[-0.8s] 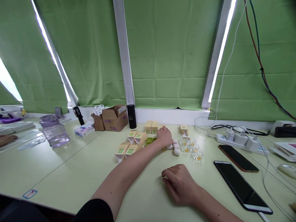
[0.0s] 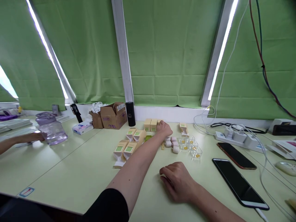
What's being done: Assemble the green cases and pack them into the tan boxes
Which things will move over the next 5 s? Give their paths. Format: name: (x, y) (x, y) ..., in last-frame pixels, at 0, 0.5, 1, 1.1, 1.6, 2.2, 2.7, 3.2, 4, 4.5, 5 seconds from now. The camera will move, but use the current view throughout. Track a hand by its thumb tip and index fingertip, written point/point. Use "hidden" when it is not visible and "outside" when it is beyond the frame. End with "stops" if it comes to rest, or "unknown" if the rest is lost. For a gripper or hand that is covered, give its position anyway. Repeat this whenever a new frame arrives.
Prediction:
small green case: hidden hidden (146, 149) (146, 149) (146, 149) (152, 151) (158, 151) (159, 149) stops
left hand: (170, 133)/(166, 124) (170, 129)/(167, 125) (152, 125)/(154, 123) (148, 131)/(151, 130) (144, 151)/(146, 150) (148, 152)/(149, 155) (153, 153)/(155, 156) (155, 154)/(158, 145) (156, 152)/(158, 144) (157, 149)/(156, 146) (156, 147)/(155, 149)
right hand: (164, 180)/(162, 179) (164, 179)/(162, 179) (164, 174)/(159, 171) (164, 172)/(158, 169) (160, 160)/(158, 158) (162, 159)/(160, 152) (163, 158)/(160, 145) (164, 154)/(166, 140) (164, 156)/(168, 140) (164, 155)/(165, 139) (163, 156)/(162, 139)

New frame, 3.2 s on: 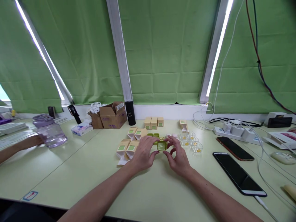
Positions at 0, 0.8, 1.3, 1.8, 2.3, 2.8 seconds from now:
left hand: (158, 151)/(161, 142) (159, 149)/(160, 141) (159, 146)/(158, 143) (158, 145)/(157, 146) (156, 144)/(157, 151) (157, 148)/(159, 148)
right hand: (166, 151)/(167, 137) (166, 153)/(170, 136) (166, 152)/(167, 136) (165, 152)/(164, 137) (164, 153)/(162, 141) (164, 152)/(163, 142)

